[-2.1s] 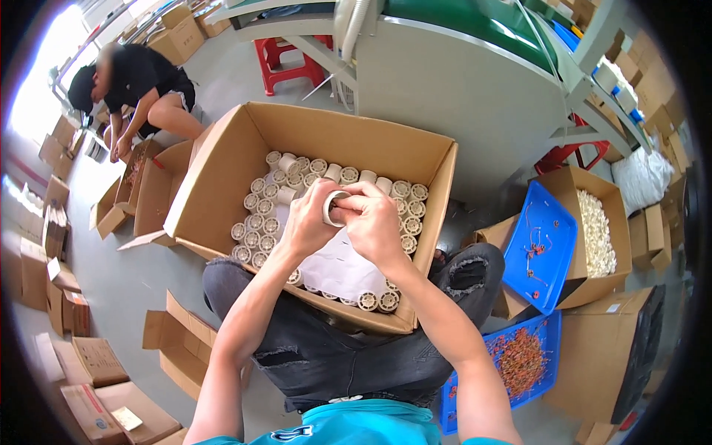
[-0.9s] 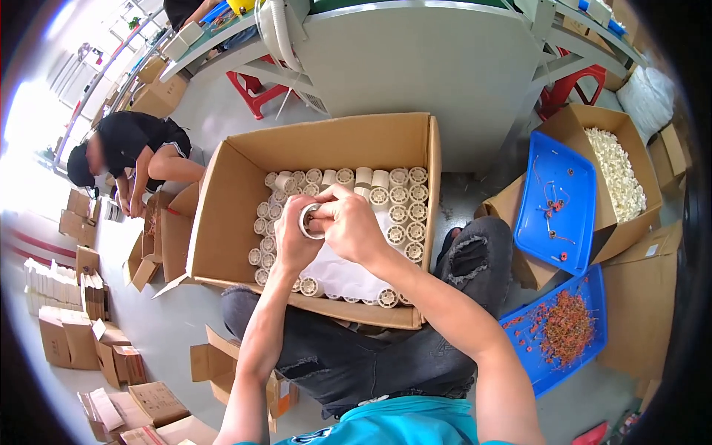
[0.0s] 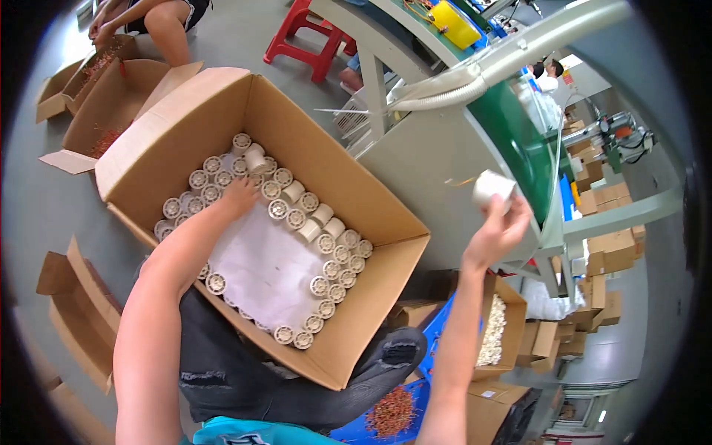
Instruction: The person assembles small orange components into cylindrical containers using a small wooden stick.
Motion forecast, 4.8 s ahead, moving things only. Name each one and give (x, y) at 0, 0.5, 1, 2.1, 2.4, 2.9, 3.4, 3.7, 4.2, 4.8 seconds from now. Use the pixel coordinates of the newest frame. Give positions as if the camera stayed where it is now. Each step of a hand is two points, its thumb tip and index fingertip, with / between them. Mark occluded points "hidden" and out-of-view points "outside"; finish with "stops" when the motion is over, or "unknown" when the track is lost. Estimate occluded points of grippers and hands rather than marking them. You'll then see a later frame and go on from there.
white cylindrical container: (493, 190) (507, 96) hidden (504, 75) stops
white cylindrical container: hidden hidden (340, 193) (317, 230) (323, 237) (318, 233) (318, 235) (336, 262) (332, 265) (326, 262)
small component with orange wires: hidden hidden (434, 372) (363, 236) (380, 237) (361, 266) (355, 260) hidden hidden hidden
left hand: (247, 207)/(258, 195) (250, 202)/(251, 192) (345, 190)/(345, 191) (335, 267)/(340, 241) (338, 266)/(344, 232) (335, 238)/(334, 215) (335, 239)/(332, 216) (333, 261)/(347, 242) (333, 268)/(349, 249) (321, 269)/(341, 249)
right hand: (497, 195)/(509, 190) (494, 95)/(526, 93) (449, 359)/(452, 356) (375, 244)/(374, 228) (392, 249)/(397, 237) (372, 275)/(382, 266) (365, 273)/(376, 261) (340, 270)/(347, 259) (332, 271)/(336, 259) (325, 264)/(325, 255)

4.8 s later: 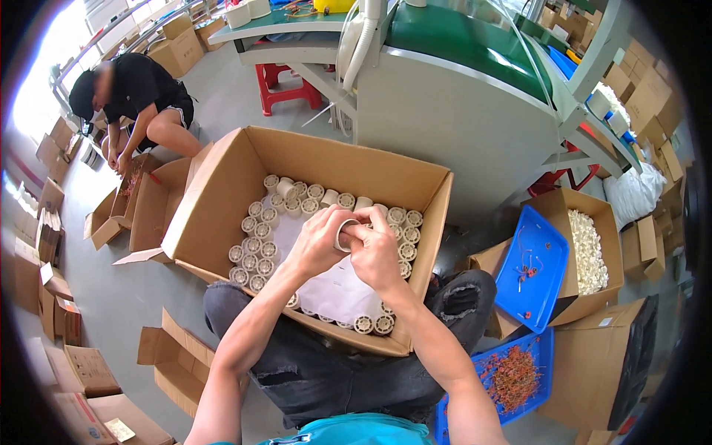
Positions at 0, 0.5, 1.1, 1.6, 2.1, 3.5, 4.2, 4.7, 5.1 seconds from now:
white cylindrical container: (348, 235) (341, 222) (428, 178) (418, 8) stops
white cylindrical container: hidden hidden hidden hidden hidden (332, 226) (331, 228) (319, 202) (322, 209)
small component with orange wires: hidden (341, 222) (397, 175) hidden hidden hidden hidden hidden hidden
small component with orange wires: hidden hidden hidden hidden hidden (425, 198) (370, 211) (377, 201) (357, 214)
left hand: (351, 244)/(353, 217) (362, 234)/(347, 201) (329, 231)/(331, 198) (330, 224)/(329, 220) (325, 237)/(322, 226) (348, 243)/(358, 222) (351, 252)/(348, 234) (331, 213)/(316, 179) (333, 217)/(322, 186)
right hand: (346, 236)/(340, 227) (352, 224)/(349, 213) (432, 187)/(448, 171) (413, 5)/outside (519, 161)/(539, 138) (439, 205)/(438, 190) (375, 217)/(373, 204) (387, 207)/(391, 193) (366, 220)/(368, 206)

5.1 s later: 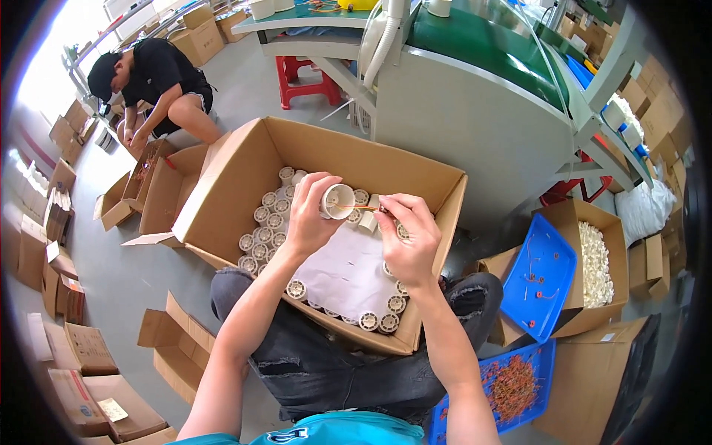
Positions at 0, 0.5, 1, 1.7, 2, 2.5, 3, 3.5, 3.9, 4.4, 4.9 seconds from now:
white cylindrical container: (337, 201) (340, 207) (362, 226) (359, 230) (360, 229) (357, 231) (371, 221) (447, 130) outside (436, 8) (436, 8)
small component with orange wires: (372, 208) (364, 213) hidden hidden hidden hidden hidden (435, 132) hidden hidden hidden
left hand: (347, 210)/(338, 179) (345, 211)/(340, 183) (366, 231)/(365, 206) (369, 238)/(366, 211) (363, 238)/(365, 211) (362, 238)/(364, 215) (380, 234)/(374, 198) (328, 222)/(339, 196) (344, 209)/(343, 204) (323, 215)/(328, 201) (389, 244)/(383, 218)
right hand: (380, 214)/(383, 200) (367, 223)/(372, 209) (357, 229)/(356, 217) (357, 231)/(355, 220) (357, 232)/(355, 221) (354, 233)/(353, 227) (369, 227)/(369, 219) (474, 121)/(468, 119) outside (514, 89)/(528, 62) (548, 280)/(550, 273)

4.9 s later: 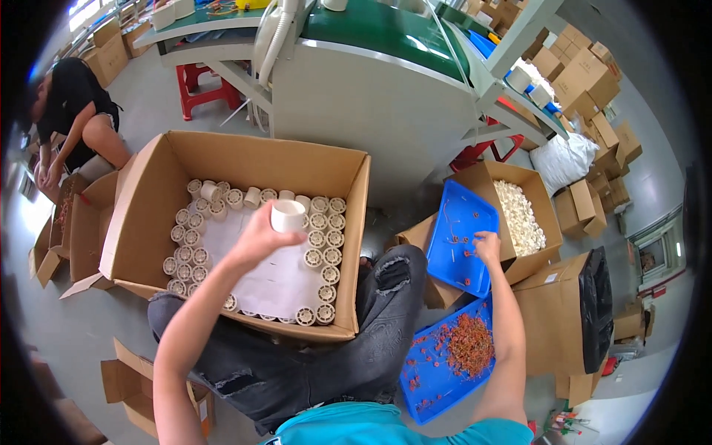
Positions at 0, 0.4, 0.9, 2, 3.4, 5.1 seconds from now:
white cylindrical container: (287, 216) (285, 223) (247, 203) (246, 210) (240, 204) (258, 216)
small component with orange wires: hidden hidden (309, 178) (279, 203) (267, 204) hidden
left hand: (306, 236)/(296, 212) (305, 235)/(299, 224) (255, 207)/(269, 191) (269, 226)/(254, 201) (254, 207)/(241, 181) (273, 229)/(266, 200)
right hand: (476, 242)/(477, 235) (478, 235)/(479, 228) (320, 179)/(316, 162) (286, 213)/(282, 200) (278, 213)/(277, 193) (262, 221)/(259, 211)

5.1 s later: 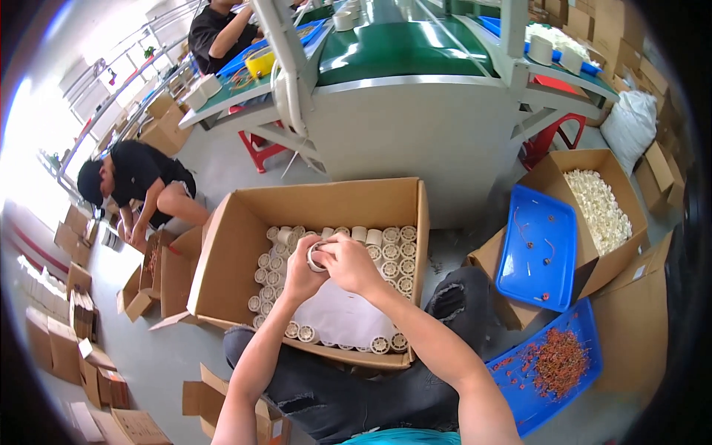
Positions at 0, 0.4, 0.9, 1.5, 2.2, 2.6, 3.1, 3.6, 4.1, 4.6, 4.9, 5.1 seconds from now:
white cylindrical container: (319, 256) (343, 210) (357, 24) (346, 36) stops
white cylindrical container: hidden hidden hidden hidden (352, 257) (309, 257) (302, 269) (291, 273) (328, 276) (305, 253) stops
small component with orange wires: hidden hidden hidden hidden (557, 252) (363, 223) (334, 248) (334, 243) (345, 243) (333, 250) stops
left hand: (335, 266)/(323, 241) (349, 252)/(341, 222) (345, 266)/(344, 253) (334, 270)/(335, 257) (350, 266)/(358, 248) (308, 255)/(324, 246) (314, 277)/(326, 262) (287, 277)/(312, 259) (341, 294)/(333, 275) (322, 258)/(297, 236) stops
right hand: (320, 261)/(317, 252) (349, 213)/(361, 202) (340, 33)/(366, 9) (385, 62)/(400, 27) (549, 261)/(554, 260) (380, 234)/(379, 224) (344, 251)/(338, 247) (349, 241)/(342, 230) (354, 241)/(348, 232) (343, 253)/(339, 238) (340, 256)/(335, 244) (339, 256)/(336, 244)

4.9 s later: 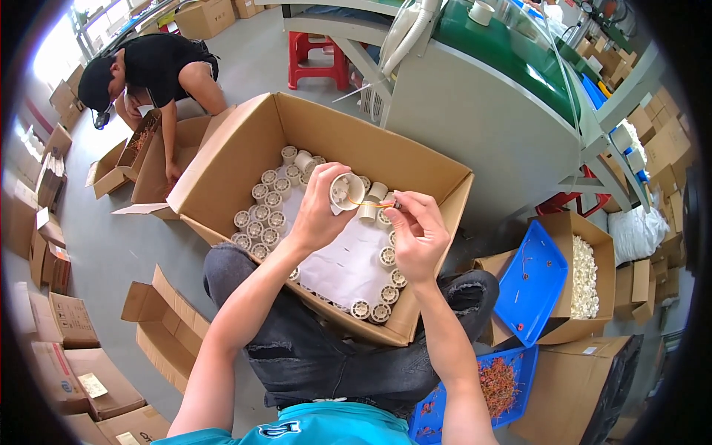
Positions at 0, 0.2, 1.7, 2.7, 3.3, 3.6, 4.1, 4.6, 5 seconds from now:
white cylindrical container: (346, 191) (346, 191) (360, 222) (357, 225) (354, 226) (371, 212) (499, 56) (501, 12) hidden
left hand: (354, 203)/(346, 168) (353, 203)/(346, 168) (364, 235)/(368, 205) (365, 237)/(367, 208) (362, 230)/(363, 207) (366, 229)/(371, 183) (353, 318)/(319, 191) (324, 277)/(282, 185) (333, 174)/(330, 152)
right hand: (390, 210)/(394, 196) (390, 211)/(396, 197) (358, 227)/(356, 217) (356, 228)/(354, 218) (356, 225)/(354, 216) (360, 226)/(366, 206) (491, 55)/(504, 50) (477, 9)/outside (537, 218)/(561, 199)

